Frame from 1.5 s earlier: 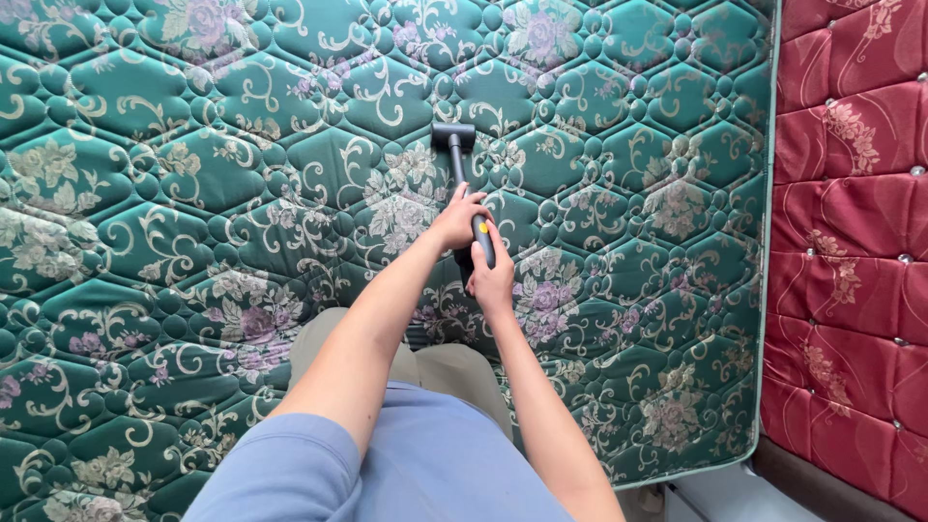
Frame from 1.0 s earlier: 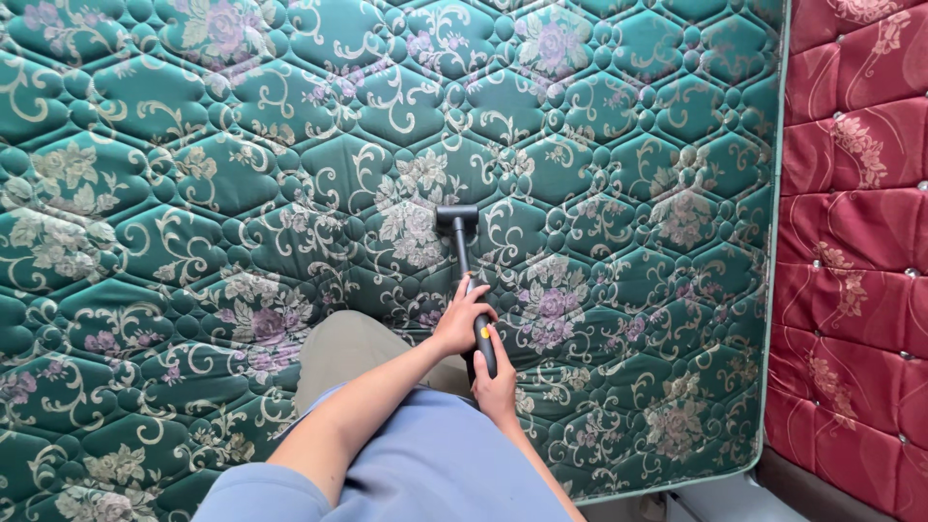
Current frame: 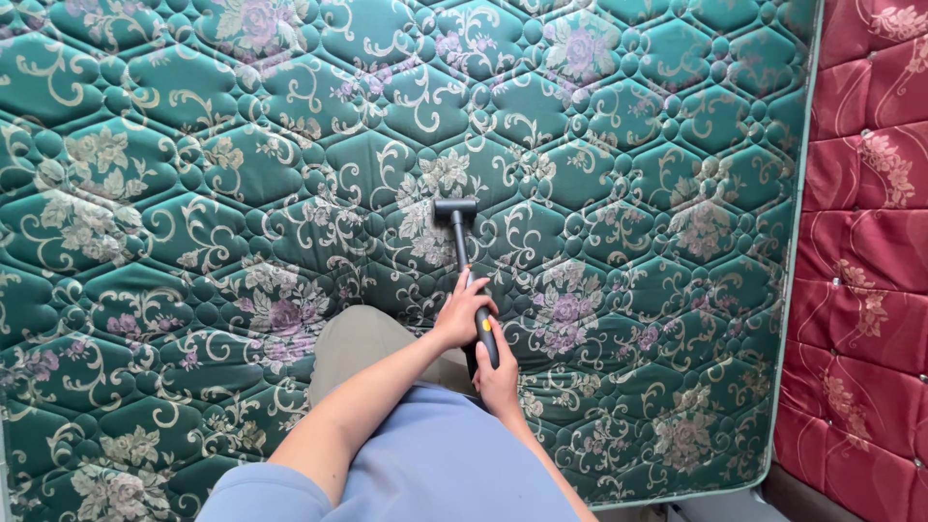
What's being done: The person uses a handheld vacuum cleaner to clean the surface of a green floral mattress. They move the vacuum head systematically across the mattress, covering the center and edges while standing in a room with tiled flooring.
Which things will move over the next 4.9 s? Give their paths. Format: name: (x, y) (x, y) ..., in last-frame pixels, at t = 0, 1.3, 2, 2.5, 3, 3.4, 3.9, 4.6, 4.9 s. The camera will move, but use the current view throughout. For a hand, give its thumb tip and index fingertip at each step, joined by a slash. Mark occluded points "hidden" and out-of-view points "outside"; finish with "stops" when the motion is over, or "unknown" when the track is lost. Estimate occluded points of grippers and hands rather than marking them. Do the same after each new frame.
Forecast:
black handheld vacuum cleaner: (471, 291) (446, 217) (442, 253) (441, 267) (434, 233) (437, 238) (431, 246) (441, 285) (405, 227)
left hand: (487, 320)/(492, 313) (464, 243)/(469, 236) (464, 277)/(468, 272) (463, 291)/(467, 285) (457, 256)/(461, 248) (462, 262)/(464, 255) (462, 272)/(463, 261) (473, 306)/(474, 294) (435, 249)/(439, 238)
right hand: (479, 346)/(490, 319) (453, 263)/(465, 236) (454, 302)/(461, 273) (455, 321)/(462, 291) (449, 279)/(455, 250) (452, 287)/(458, 258) (455, 293)/(458, 264) (472, 331)/(472, 302) (432, 271)/(431, 243)

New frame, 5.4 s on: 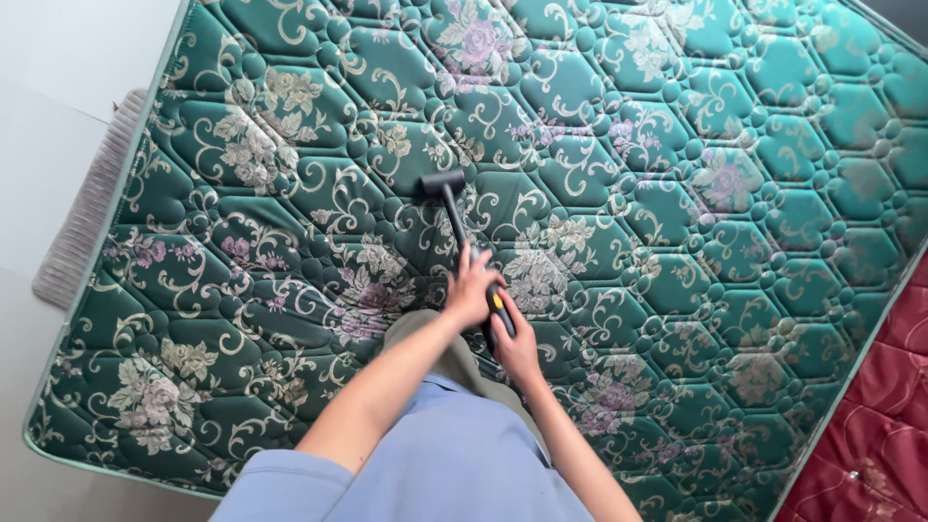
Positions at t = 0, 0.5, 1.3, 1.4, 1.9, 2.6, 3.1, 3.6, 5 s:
black handheld vacuum cleaner: (476, 267) (459, 242) (429, 230) (432, 254) (466, 283) (510, 353) (509, 338) (462, 353) (372, 435)
left hand: (495, 293)/(500, 287) (478, 270)/(488, 261) (459, 251)/(458, 242) (460, 275)/(458, 265) (486, 307)/(492, 295) (520, 377)/(528, 369) (524, 364)/(529, 356) (469, 383)/(476, 377) (381, 451)/(392, 443)
right hand: (492, 318)/(501, 290) (479, 294)/(485, 265) (449, 279)/(454, 248) (450, 304)/(455, 272) (486, 340)/(493, 310) (526, 409)/(535, 380) (530, 391)/(532, 364) (463, 415)/(474, 386) (359, 509)/(379, 475)

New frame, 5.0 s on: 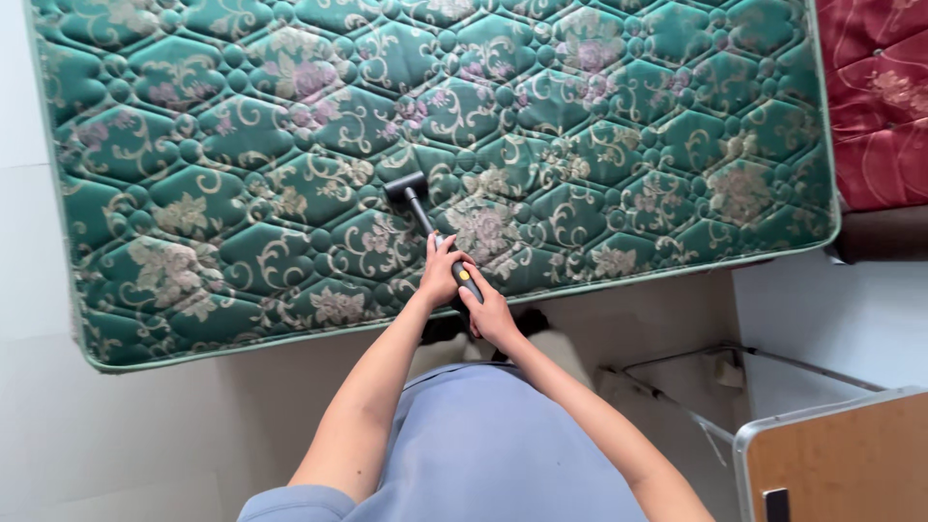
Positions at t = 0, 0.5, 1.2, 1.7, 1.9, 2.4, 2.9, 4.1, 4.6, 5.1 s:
black handheld vacuum cleaner: (442, 248) (506, 289) (582, 302) (541, 269) (531, 253) (533, 234) (552, 297) (556, 246) (566, 295) (559, 227)
left hand: (466, 275)/(470, 263) (530, 306)/(533, 295) (606, 323)/(605, 313) (559, 293)/(564, 282) (545, 283)/(552, 272) (544, 264)/(554, 253) (571, 329)/(575, 317) (566, 271)/(570, 264) (579, 325)/(581, 318) (568, 252)/(573, 246)
right hand: (462, 291)/(464, 263) (540, 334)/(537, 302) (614, 351)/(612, 319) (564, 309)/(566, 285) (549, 295)/(554, 273) (548, 272)/(555, 253) (568, 344)/(575, 319) (565, 292)/(581, 261) (576, 349)/(595, 315) (567, 277)/(583, 247)

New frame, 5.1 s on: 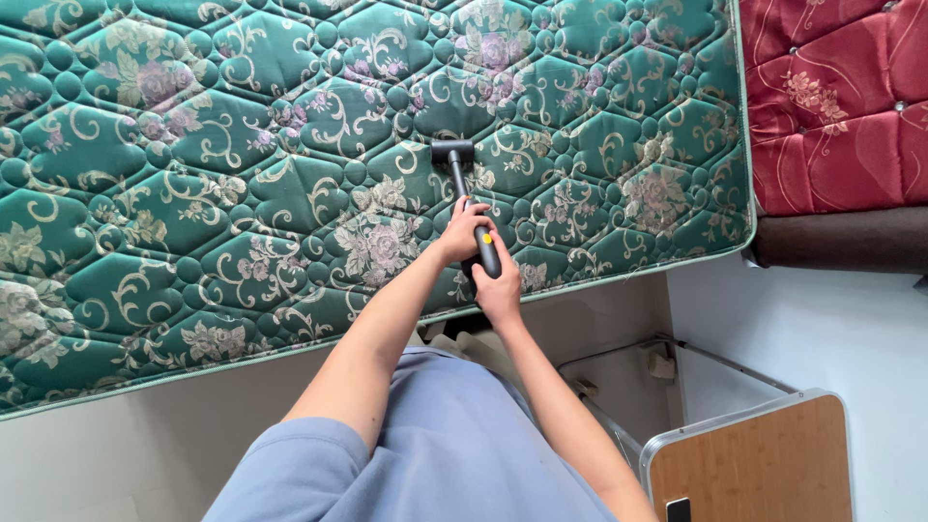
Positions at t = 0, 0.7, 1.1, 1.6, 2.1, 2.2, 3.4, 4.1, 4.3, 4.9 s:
black handheld vacuum cleaner: (471, 215) (482, 260) (477, 252) (477, 255) (472, 276) (472, 291) (457, 244) (489, 271) (493, 252) (483, 203)
left hand: (488, 239)/(493, 232) (496, 290)/(501, 281) (493, 282)/(499, 273) (489, 286)/(496, 278) (487, 308)/(493, 300) (487, 320)/(493, 312) (470, 275)/(481, 266) (507, 297)/(515, 287) (507, 275)/(516, 266) (503, 223)/(489, 199)
right hand: (476, 270)/(492, 236) (483, 315)/(501, 283) (481, 310)/(498, 275) (477, 312)/(495, 279) (473, 337)/(491, 301) (473, 350)/(491, 313) (457, 301)/(476, 265) (502, 327)/(515, 289) (505, 304)/(518, 266) (501, 256)/(511, 215)

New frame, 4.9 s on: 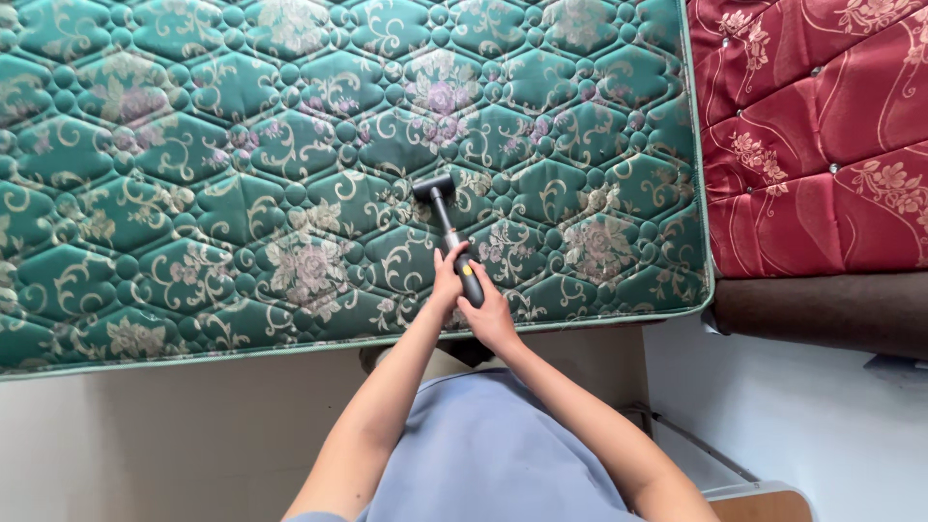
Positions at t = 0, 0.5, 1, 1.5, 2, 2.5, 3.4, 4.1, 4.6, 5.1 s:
black handheld vacuum cleaner: (454, 245) (476, 271) (479, 271) (492, 291) (489, 270) (490, 248) (558, 322) (525, 284) (510, 260) (523, 306)
left hand: (477, 268)/(466, 243) (491, 293)/(488, 269) (501, 296)/(489, 271) (509, 324)/(505, 296) (508, 302)/(507, 273) (513, 278)/(508, 250) (583, 349)/(569, 322) (541, 317)/(535, 290) (525, 290)/(521, 264) (542, 343)/(535, 314)
right hand: (459, 297)/(474, 258) (485, 316)/(493, 285) (493, 320)/(497, 292) (504, 342)/(511, 314) (491, 320)/(507, 288) (497, 288)/(512, 262) (594, 370)/(593, 336) (538, 335)/(549, 305) (514, 296)/(528, 271) (530, 357)/(543, 328)

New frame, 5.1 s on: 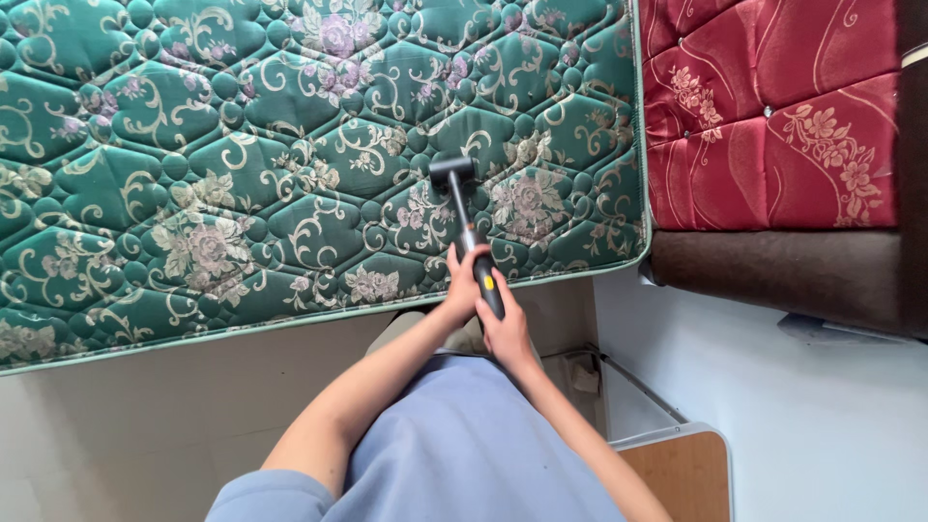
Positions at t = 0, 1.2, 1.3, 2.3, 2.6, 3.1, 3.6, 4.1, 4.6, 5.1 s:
black handheld vacuum cleaner: (473, 246) (481, 243) (476, 217) (487, 212) (487, 183) (496, 265) (492, 189) (507, 263) (514, 182) (547, 249)
left hand: (495, 281)/(487, 251) (502, 278)/(496, 247) (497, 250)/(492, 223) (506, 246)/(503, 218) (501, 215)/(499, 187) (513, 303)/(512, 269) (515, 220)/(506, 193) (525, 299)/(521, 265) (532, 209)/(524, 180) (566, 273)/(556, 249)
right hand: (479, 302)/(493, 270) (483, 299)/(498, 268) (477, 268)/(493, 239) (489, 261)/(503, 231) (484, 233)/(502, 204) (500, 327)/(515, 295) (497, 238)/(513, 208) (511, 323)/(528, 290) (537, 237)/(549, 196) (584, 303)/(581, 270)

